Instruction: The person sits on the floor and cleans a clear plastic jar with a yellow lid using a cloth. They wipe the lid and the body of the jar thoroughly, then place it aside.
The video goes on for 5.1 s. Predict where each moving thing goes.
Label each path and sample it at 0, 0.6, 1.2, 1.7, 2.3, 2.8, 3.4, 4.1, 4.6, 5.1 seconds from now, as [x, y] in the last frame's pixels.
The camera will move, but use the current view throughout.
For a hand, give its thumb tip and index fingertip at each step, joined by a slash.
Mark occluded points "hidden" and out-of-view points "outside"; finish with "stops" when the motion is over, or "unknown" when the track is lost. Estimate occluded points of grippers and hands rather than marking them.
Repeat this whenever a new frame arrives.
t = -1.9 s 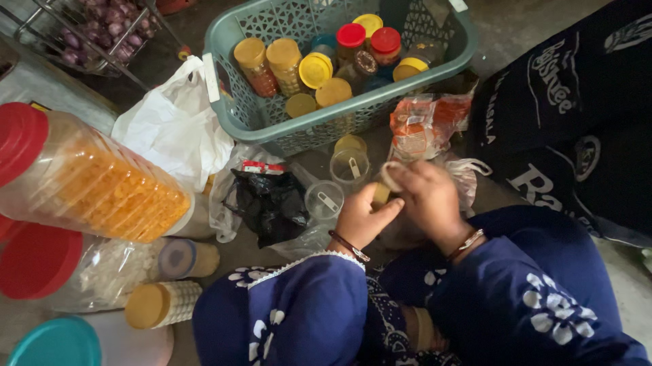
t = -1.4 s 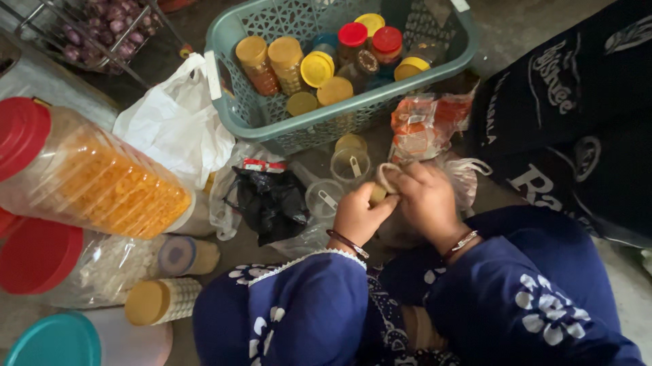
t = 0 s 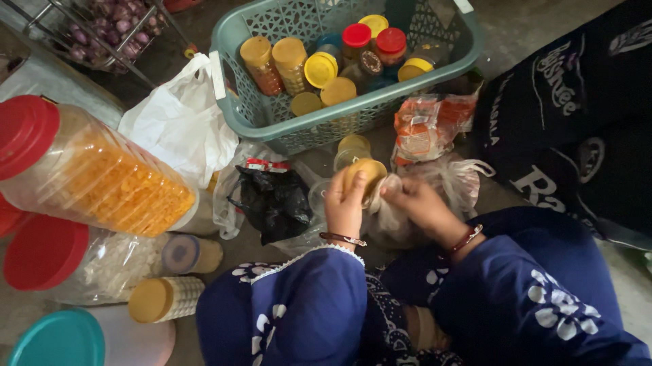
yellow jar lid: [364, 177] [356, 180] [365, 189] [358, 187] [364, 189] [370, 193] [372, 189] [360, 184] [361, 186] [366, 189]
beige wiping cloth: [393, 208] [385, 197] [387, 192] [385, 195] [386, 189] [388, 187] [380, 206] [384, 188] stops
left hand: [360, 174]/[358, 165] [328, 168]/[350, 153] [341, 170]/[361, 154] [328, 170]/[356, 152] [335, 168]/[362, 152] [347, 169]/[374, 158] [357, 170]/[384, 169] [330, 167]/[355, 152] [328, 168]/[360, 153] [330, 171]/[375, 159]
right hand: [384, 194]/[381, 196] [382, 216]/[364, 196] [387, 201]/[381, 178] [388, 206]/[373, 182] [390, 197]/[375, 175] [394, 194]/[383, 170] [386, 213]/[369, 201] [386, 216]/[372, 176] [387, 196]/[371, 174] [388, 201]/[373, 174]

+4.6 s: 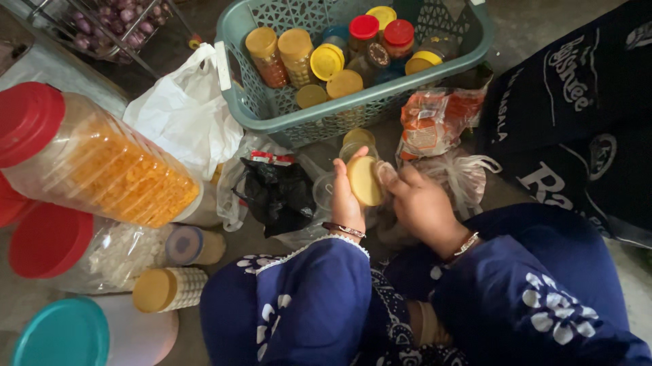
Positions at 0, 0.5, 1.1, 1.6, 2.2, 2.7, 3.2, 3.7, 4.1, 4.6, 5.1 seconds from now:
yellow jar lid: [366, 181] [370, 184] [382, 189] [396, 196] [383, 174] [393, 172] [407, 171] [429, 168] stops
beige wiping cloth: [388, 183] [387, 184] [392, 189] [402, 176] [415, 204] [414, 201] [420, 198] [389, 172] [395, 165] [394, 186] [381, 166]
clear textured plastic jar: [323, 192] [323, 192] [323, 192] [323, 192] [323, 192] [341, 189] [358, 185] [349, 172] [383, 196] [367, 197] [379, 208]
left hand: [333, 162]/[365, 148] [334, 165]/[380, 153] [364, 172]/[386, 160] [385, 176]/[391, 175] [388, 182]/[378, 181] [363, 178]/[347, 166] [340, 179]/[333, 181] [341, 151]/[333, 171] [361, 166]/[356, 190] [346, 160]/[340, 180] [358, 168]/[352, 189]
right hand: [392, 191]/[376, 169] [393, 197]/[378, 169] [402, 194]/[386, 166] [405, 183]/[400, 163] [436, 184]/[430, 169] [431, 179]/[443, 158] [429, 167]/[439, 154] [360, 208]/[354, 185] [388, 159]/[374, 159] [370, 210]/[370, 187] [388, 174]/[372, 171]

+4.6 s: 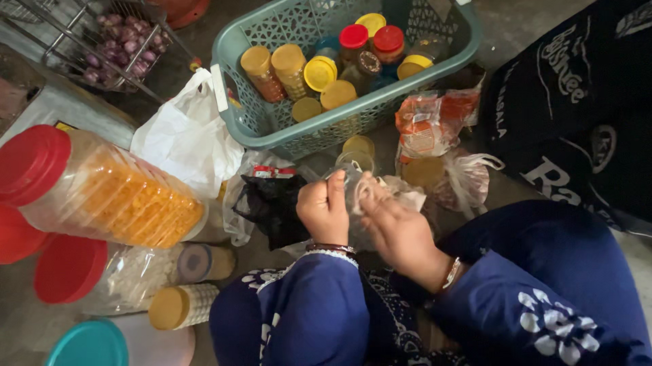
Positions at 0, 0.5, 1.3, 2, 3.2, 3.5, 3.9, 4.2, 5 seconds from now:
beige wiping cloth: [389, 193] [378, 173] [383, 186] [404, 202] [388, 173] [368, 199] [393, 174] [369, 201] [376, 181]
clear textured plastic jar: [359, 208] [374, 221] [357, 213] [357, 188] [360, 188] [331, 180] [367, 190] [330, 180] [358, 186]
left hand: [340, 172]/[337, 191] [352, 178]/[349, 199] [303, 179]/[310, 181] [343, 184]/[335, 161] [347, 183]/[345, 164] [309, 175]/[313, 156] [351, 184]/[353, 162] [310, 176]/[312, 155] [358, 175]/[348, 155]
right hand: [368, 219]/[365, 197] [385, 181]/[370, 179] [373, 231]/[369, 180] [413, 185]/[397, 172] [373, 217]/[380, 166] [362, 237]/[365, 194] [379, 209]/[387, 167] [366, 233]/[366, 198] [368, 224]/[370, 178]

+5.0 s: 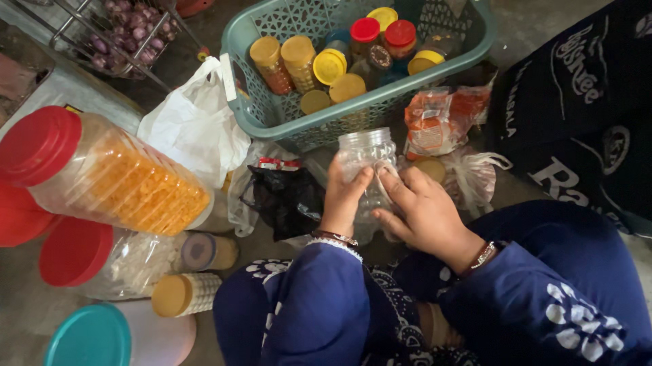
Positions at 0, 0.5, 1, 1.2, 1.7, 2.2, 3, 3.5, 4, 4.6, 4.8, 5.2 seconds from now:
beige wiping cloth: [387, 173] [380, 192] [382, 190] [380, 192] [393, 176] [414, 166] [414, 165] [390, 181] [392, 186] [406, 171] [400, 170] [391, 178]
clear textured plastic jar: [369, 178] [352, 167] [354, 171] [348, 168] [366, 175] [384, 181] [380, 181] [355, 172] [348, 165] [381, 168] [373, 170] [363, 166]
left hand: [369, 167]/[360, 147] [338, 159]/[339, 145] [343, 161]/[340, 143] [334, 159]/[334, 141] [357, 166]/[356, 147] [381, 173]/[367, 141] [372, 174]/[367, 144] [342, 166]/[342, 146] [315, 162]/[339, 146] [381, 172]/[357, 146] [375, 170]/[353, 145] [367, 165]/[347, 141]
right hand: [378, 216]/[381, 170] [375, 218]/[379, 177] [375, 215]/[379, 178] [373, 219]/[377, 180] [382, 204]/[391, 162] [394, 193]/[413, 146] [396, 189]/[411, 144] [381, 210]/[389, 166] [380, 215]/[387, 165] [392, 200]/[401, 154] [387, 204]/[395, 160] [380, 212]/[391, 166]

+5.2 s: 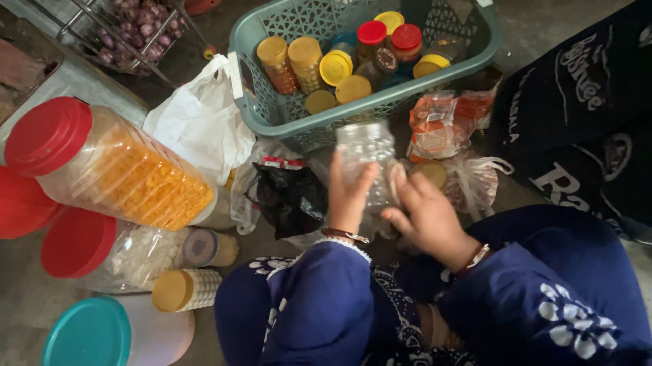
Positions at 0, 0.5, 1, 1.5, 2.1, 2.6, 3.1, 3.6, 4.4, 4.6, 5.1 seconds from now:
beige wiping cloth: [395, 181] [387, 189] [420, 165] [409, 176] [397, 185] [414, 170] [419, 229] [402, 176] [420, 169] [409, 180] [442, 232]
clear textured plastic jar: [367, 168] [359, 168] [388, 179] [377, 175] [359, 168] [382, 176] [390, 179] [366, 168] [383, 171] [376, 168] [419, 190]
left hand: [372, 167]/[351, 143] [362, 161]/[354, 145] [392, 175]/[382, 155] [376, 169]/[372, 156] [351, 158]/[354, 145] [380, 168]/[381, 157] [384, 174]/[380, 153] [376, 166]/[350, 146] [391, 172]/[362, 149] [379, 167]/[357, 150] [422, 193]/[400, 155]
right hand: [383, 214]/[395, 169] [382, 214]/[387, 175] [410, 183]/[418, 148] [404, 188]/[413, 160] [392, 205]/[397, 174] [404, 187]/[413, 166] [410, 187]/[403, 167] [385, 219]/[405, 172] [422, 190]/[416, 168] [411, 194]/[409, 175] [458, 148]/[422, 149]

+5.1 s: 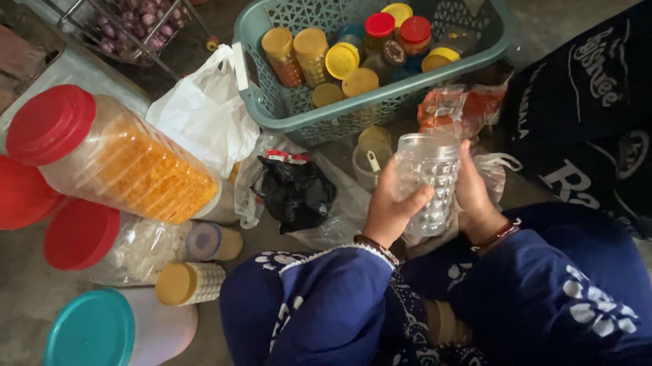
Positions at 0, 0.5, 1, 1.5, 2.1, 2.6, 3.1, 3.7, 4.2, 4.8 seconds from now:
beige wiping cloth: [448, 229] [418, 166] [446, 207] [424, 169] [425, 168] [444, 188] [431, 165] [440, 206] [430, 163] [442, 162]
clear textured plastic jar: [427, 185] [387, 169] [416, 187] [392, 173] [389, 172] [414, 185] [394, 173] [411, 195] [395, 179] [407, 181]
left hand: [430, 189]/[408, 149] [401, 170]/[371, 152] [422, 186]/[401, 156] [401, 172]/[383, 153] [400, 172]/[374, 150] [396, 182]/[396, 160] [403, 174]/[375, 155] [400, 181]/[402, 167] [394, 171]/[396, 162] [406, 186]/[395, 160]
right hand: [467, 143]/[429, 144] [410, 197]/[422, 159] [460, 152]/[430, 148] [419, 189]/[426, 155] [419, 194]/[424, 161] [457, 156]/[428, 156] [403, 203]/[428, 153] [454, 162]/[422, 153] [419, 190]/[433, 151] [430, 184]/[440, 141]

